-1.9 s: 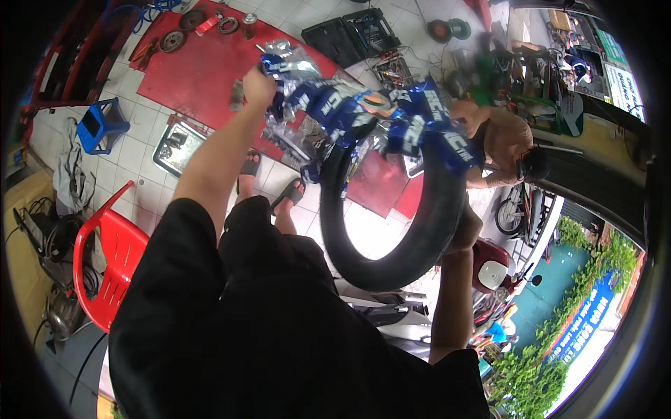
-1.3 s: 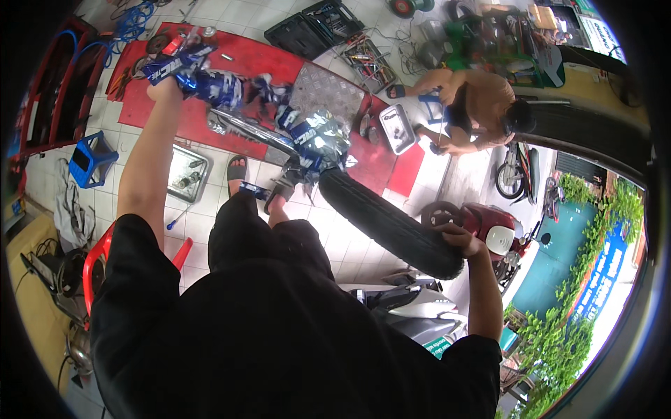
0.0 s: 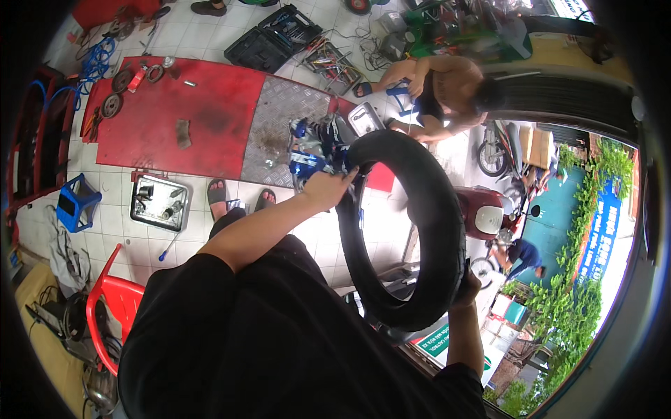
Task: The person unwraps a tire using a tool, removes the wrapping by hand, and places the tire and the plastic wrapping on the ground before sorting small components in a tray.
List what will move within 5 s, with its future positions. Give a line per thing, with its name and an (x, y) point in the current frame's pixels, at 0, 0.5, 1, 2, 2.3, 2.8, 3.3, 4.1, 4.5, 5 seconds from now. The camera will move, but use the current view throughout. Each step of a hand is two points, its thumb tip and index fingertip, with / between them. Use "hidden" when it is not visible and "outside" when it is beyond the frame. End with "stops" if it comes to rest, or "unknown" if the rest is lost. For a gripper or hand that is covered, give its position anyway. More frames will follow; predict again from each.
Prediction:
black motorcycle tire: (402, 230) (392, 231) (423, 238) (333, 144) (346, 184) (331, 239) (335, 229) (336, 165) (280, 83) (281, 95)
blue and silver plastic tire wrapping: (318, 150) (318, 159) (237, 180) (204, 211) (205, 176) (213, 168) (213, 194) (214, 203) (220, 201) (227, 208)
torn strip of blue and silver wrapping: hidden hidden (241, 141) (241, 141) (241, 141) (241, 141) (256, 174) (241, 168) stops
left hand: (342, 189)/(357, 170) (320, 195)/(330, 186) (236, 196)/(237, 191) (233, 200)/(216, 193) (249, 180)/(231, 159) (243, 165)/(231, 152) (252, 198)/(240, 193) (227, 211)/(223, 217) (234, 216)/(229, 222) (235, 217)/(230, 224)
right hand: (472, 262)/(449, 251) (465, 257)/(438, 245) (489, 274)/(470, 267) (359, 148)/(352, 144) (376, 224)/(379, 208) (369, 263)/(359, 262) (371, 257)/(359, 258) (371, 183)/(368, 182) (287, 96)/(292, 90) (268, 126)/(275, 114)

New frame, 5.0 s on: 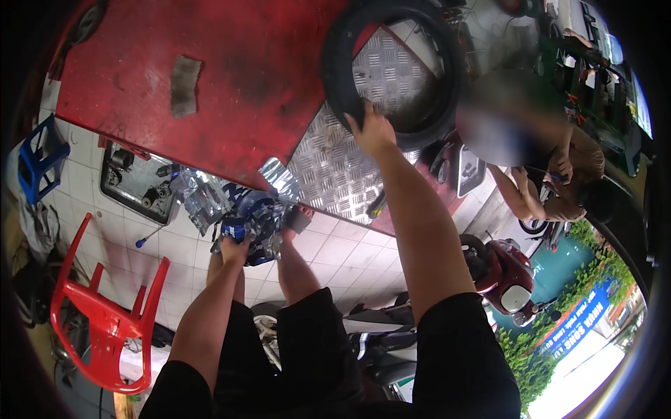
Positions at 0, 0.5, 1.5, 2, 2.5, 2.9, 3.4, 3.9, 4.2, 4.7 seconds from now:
black motorcycle tire: (392, 71) (377, 88) (377, 88) (377, 88) (377, 88) (377, 88) (377, 88) (377, 88) (377, 88) hidden
blue and silver plastic tire wrapping: (239, 215) (235, 218) (219, 203) (209, 250) (186, 286) (191, 287) (212, 314) (381, 393) (405, 385) (396, 401)
torn strip of blue and silver wrapping: (279, 178) (279, 178) (279, 178) (279, 178) (279, 178) (239, 226) hidden hidden hidden hidden
left hand: (248, 234)/(239, 240) (247, 253)/(240, 238) (216, 190)/(212, 188) (193, 259)/(197, 249) (171, 305)/(177, 293) (169, 311)/(178, 296) (187, 313)/(194, 302) (373, 360)/(375, 350) (394, 378)/(395, 367) (406, 395)/(405, 383)
right hand: (351, 117)/(370, 100) (290, 226)/(295, 217) (225, 199)/(226, 188) (230, 290)/(219, 264) (265, 208)/(275, 204) (252, 223)/(252, 219) (243, 297)/(241, 279) outside/(379, 386) (379, 401)/(412, 387) (386, 415)/(390, 413)

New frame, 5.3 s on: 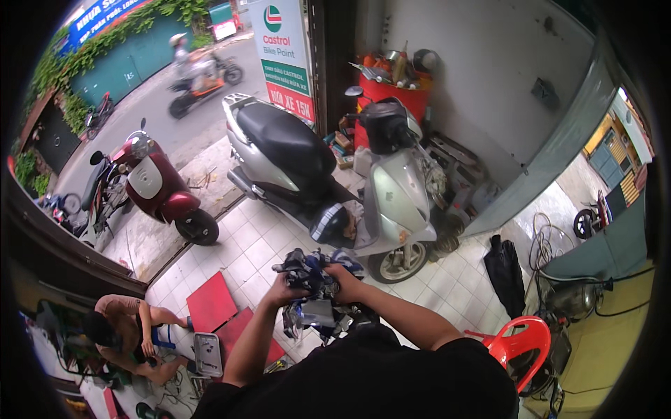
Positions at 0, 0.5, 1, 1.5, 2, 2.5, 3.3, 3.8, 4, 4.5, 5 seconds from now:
blue and silver plastic tire wrapping: (315, 288) (255, 274) (209, 194) (192, 153) (198, 125) (198, 108) (198, 98) (203, 89) (209, 84) (231, 77) (239, 77)
left hand: (306, 296)/(309, 267) (260, 276)/(260, 265) (202, 191)/(205, 190) (198, 159)/(194, 154) (199, 134)/(201, 132) (201, 113)/(203, 111) (201, 97)/(204, 96) (206, 89)/(208, 89) (213, 83)/(214, 83) (234, 76)/(237, 77) (239, 76)/(243, 78)
right hand: (320, 295)/(311, 278) (254, 265)/(252, 253) (201, 184)/(195, 181) (190, 140)/(190, 137) (191, 118)/(200, 107) (201, 106)/(210, 94) (200, 96)/(207, 94) (206, 85)/(212, 84) (212, 79)/(218, 79) (232, 74)/(240, 76) (236, 76)/(242, 77)

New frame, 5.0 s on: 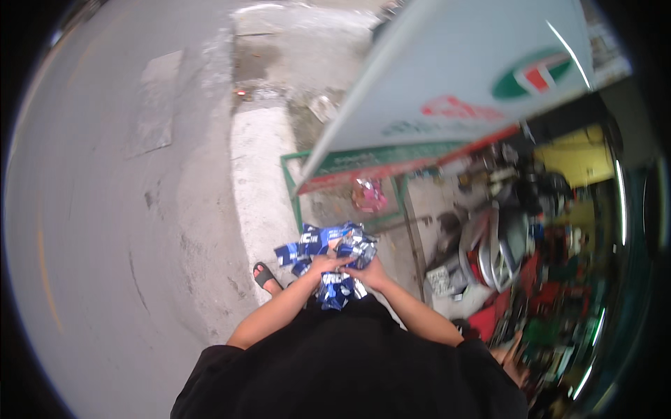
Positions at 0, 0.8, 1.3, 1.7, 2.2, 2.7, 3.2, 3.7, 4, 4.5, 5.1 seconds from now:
blue and silver plastic tire wrapping: (331, 258) (440, 264) (440, 219) (413, 192) (361, 200) (368, 202) (375, 208) (378, 201) (378, 198) (373, 199) (386, 208)
pink plastic bag: (368, 195) (368, 195) (368, 195) (372, 194) (365, 204) (370, 203) (377, 200) (372, 198) (371, 199) (372, 199) (379, 213)
left hand: (352, 259)/(346, 248) (438, 278)/(428, 278) (385, 220)/(377, 219) (369, 202)/(365, 208) (358, 210)/(356, 208) (360, 206)/(357, 203) (373, 221)/(372, 221) (362, 211)/(363, 210) (365, 216)/(364, 216) (363, 211)/(359, 213) (341, 231)/(337, 231)
right hand: (343, 270)/(349, 250) (439, 266)/(442, 260) (442, 227)/(446, 224) (411, 196)/(413, 195) (361, 199)/(359, 190) (369, 206)/(363, 203) (360, 205)/(357, 204) (375, 215)/(384, 211) (365, 204)/(367, 203) (361, 209)/(358, 209) (406, 293)/(406, 293)

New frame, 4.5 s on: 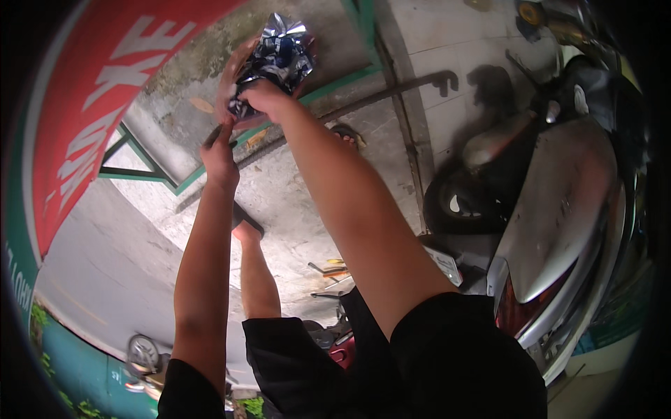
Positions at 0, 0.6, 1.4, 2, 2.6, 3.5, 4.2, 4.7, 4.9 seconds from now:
blue and silver plastic tire wrapping: (275, 61) (287, 101) (287, 101) hidden hidden hidden hidden hidden hidden
pink plastic bag: (243, 82) (268, 121) hidden hidden hidden hidden hidden hidden hidden
left hand: (231, 119)/(234, 118) (158, 244)/(159, 234) outside/(565, 410) (502, 290)/(495, 287) (525, 246)/(520, 246) (586, 194)/(584, 189) (607, 173)/(604, 165) (620, 150)/(615, 146) (620, 150)/(617, 147)
right hand: (246, 96)/(245, 92) (367, 272)/(371, 261) (412, 332)/(411, 323) (460, 367)/(459, 357) (496, 343)/(492, 337) (514, 291)/(508, 292) (564, 239)/(557, 239) (577, 240)/(574, 235) (576, 225)/(574, 220)

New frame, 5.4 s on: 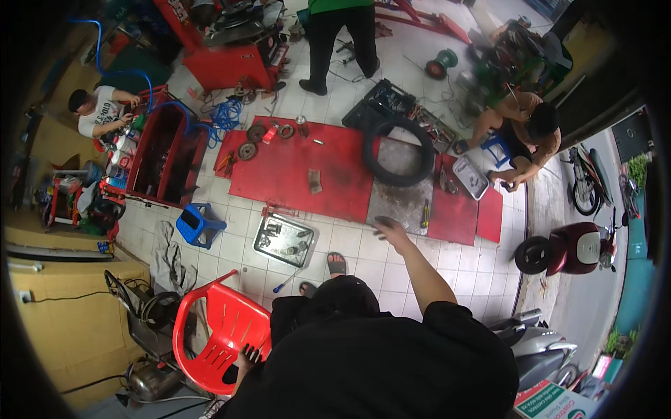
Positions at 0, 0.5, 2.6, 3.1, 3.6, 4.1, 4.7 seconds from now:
left hand: (245, 344)/(246, 340) (235, 269)/(237, 266) (134, 80)/(137, 67) (139, 96)/(142, 84) (91, 123)/(99, 102) (251, 250)/(255, 245) (260, 241)/(264, 235)
right hand: (376, 223)/(375, 219) (418, 344)/(417, 346) unknown

